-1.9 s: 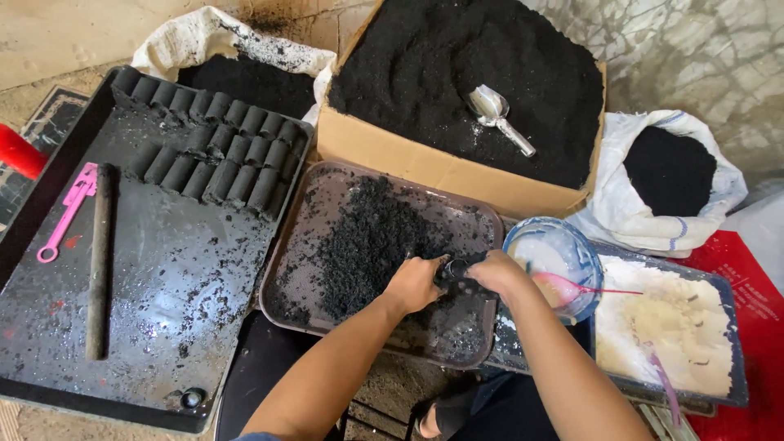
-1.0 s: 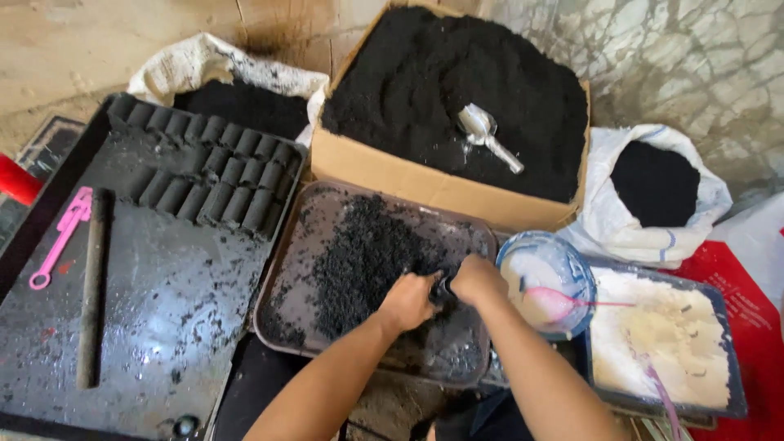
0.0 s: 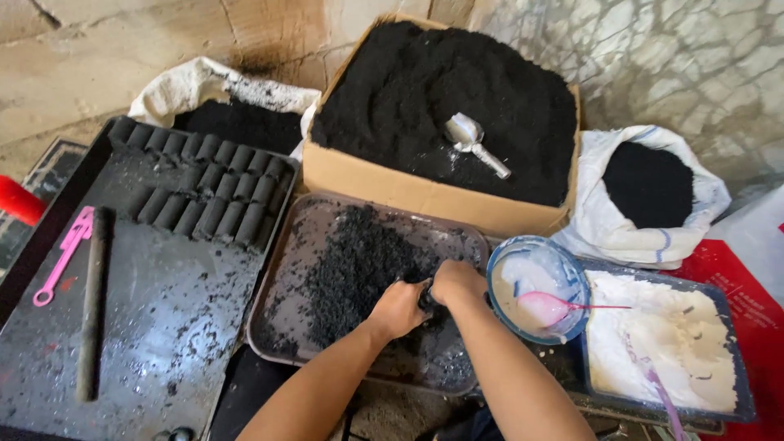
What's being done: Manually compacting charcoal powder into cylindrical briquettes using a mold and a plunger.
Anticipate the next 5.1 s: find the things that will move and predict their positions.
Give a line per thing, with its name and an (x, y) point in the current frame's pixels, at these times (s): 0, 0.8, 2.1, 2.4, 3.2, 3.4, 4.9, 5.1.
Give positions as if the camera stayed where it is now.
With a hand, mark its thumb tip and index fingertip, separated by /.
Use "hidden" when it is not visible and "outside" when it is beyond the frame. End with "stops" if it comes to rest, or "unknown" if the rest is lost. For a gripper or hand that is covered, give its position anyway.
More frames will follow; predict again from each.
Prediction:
left hand: (428, 313)/(428, 298) (428, 311)/(433, 286) (358, 274)/(367, 264) (373, 321)/(380, 273) (350, 291)/(367, 276) (356, 285)/(374, 268) (360, 309)/(372, 301) (390, 294)/(404, 291)
right hand: (447, 294)/(448, 294) (439, 315)/(452, 288) (438, 321)/(442, 300) (437, 319)/(440, 298) (433, 319)/(436, 306) stops

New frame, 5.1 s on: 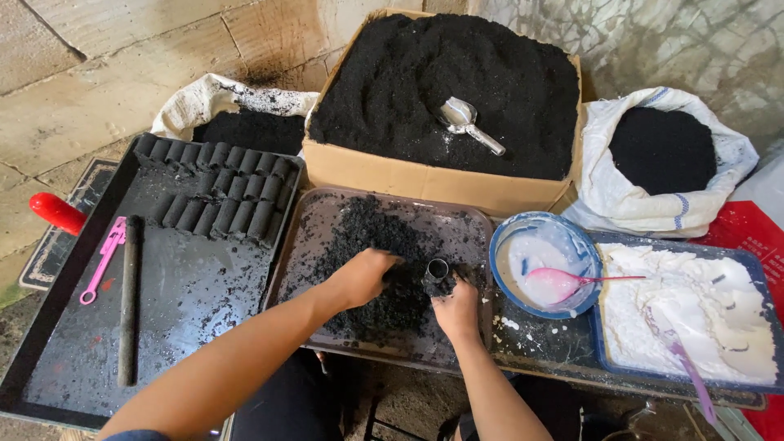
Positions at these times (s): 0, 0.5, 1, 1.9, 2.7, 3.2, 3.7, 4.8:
left hand: (386, 272)/(400, 268) (417, 255)/(424, 258) (426, 257)/(425, 265) (426, 256)/(460, 231) (396, 270)/(395, 240) (368, 284)/(383, 263) (391, 252)/(399, 251) (427, 253)/(430, 258)

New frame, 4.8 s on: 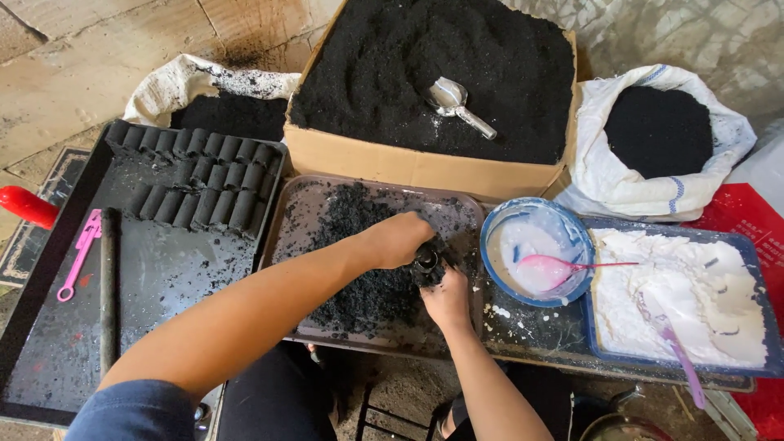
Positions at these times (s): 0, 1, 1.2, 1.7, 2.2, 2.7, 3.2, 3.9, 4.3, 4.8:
left hand: (414, 242)/(417, 247) (402, 257)/(417, 224) (382, 275)/(381, 238) (351, 278)/(366, 259) (389, 248)/(396, 249) (413, 240)/(422, 241) (411, 246)/(426, 240) (420, 254)/(420, 235) (411, 254)/(418, 236) (420, 247)/(417, 249)

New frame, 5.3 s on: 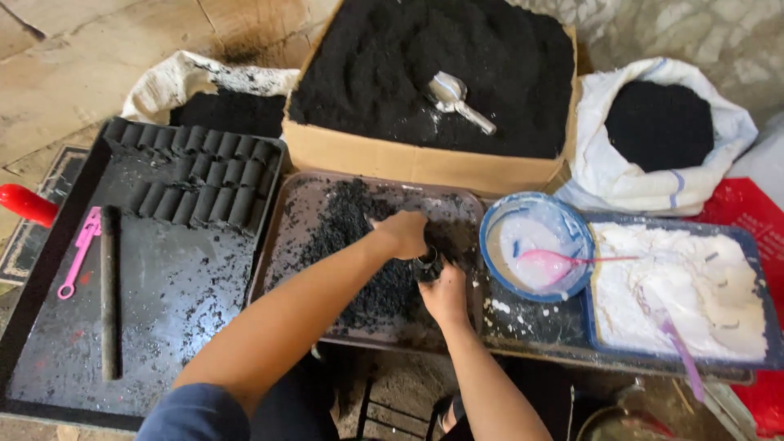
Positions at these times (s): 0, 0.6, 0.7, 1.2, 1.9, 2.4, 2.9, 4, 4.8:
left hand: (420, 243)/(422, 233) (416, 263)/(427, 227) (412, 268)/(425, 230) (386, 274)/(391, 239) (405, 270)/(424, 250) (406, 280)/(429, 257) (409, 281)/(423, 263) (203, 332)/(193, 302) (113, 372)/(90, 373)
right hand: (425, 274)/(425, 266) (425, 279)/(425, 268) (423, 276)/(424, 267) (420, 274)/(421, 260) (420, 275)/(423, 263) (422, 278)/(425, 267) (420, 281)/(423, 268) (432, 294)/(428, 282) (463, 323)/(459, 329)

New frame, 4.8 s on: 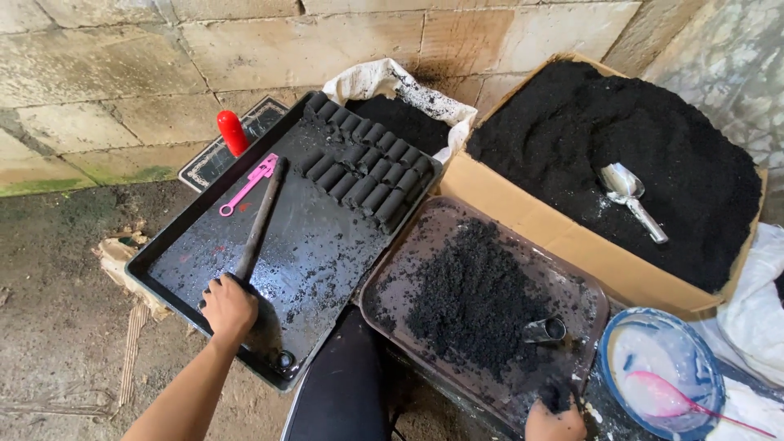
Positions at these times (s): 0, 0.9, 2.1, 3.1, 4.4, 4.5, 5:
long gray plunger rod: (261, 223) (225, 235) (430, 307) (687, 378) (657, 330) (659, 336) (604, 328)
left hand: (246, 294)/(229, 286) (179, 279)/(182, 285) (455, 305)/(424, 322) (543, 342)/(555, 313) (530, 337)/(542, 309) (528, 337)/(542, 309) (534, 335)/(546, 309)
right hand: (550, 407)/(545, 411) (521, 395)/(534, 391) (459, 358)/(461, 314) (663, 360)/(698, 361) (634, 304)/(634, 311) (632, 311)/(629, 316) (597, 315)/(595, 317)

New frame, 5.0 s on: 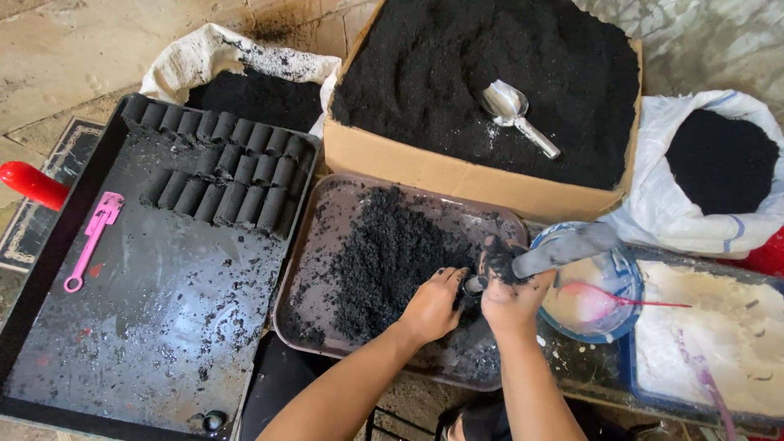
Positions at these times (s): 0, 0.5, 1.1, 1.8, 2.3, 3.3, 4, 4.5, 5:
long gray plunger rod: (527, 263) (547, 261) (576, 274) (566, 254) (573, 265) (507, 248) (541, 274) (543, 259) (545, 246)
right hand: (514, 258)/(513, 260) (521, 267)/(544, 255) (537, 267)/(557, 252) (520, 250)/(532, 232) (517, 270)/(521, 251) (475, 256)/(490, 254) (514, 248)/(527, 248) (521, 257)/(540, 233) (534, 252)/(543, 236)

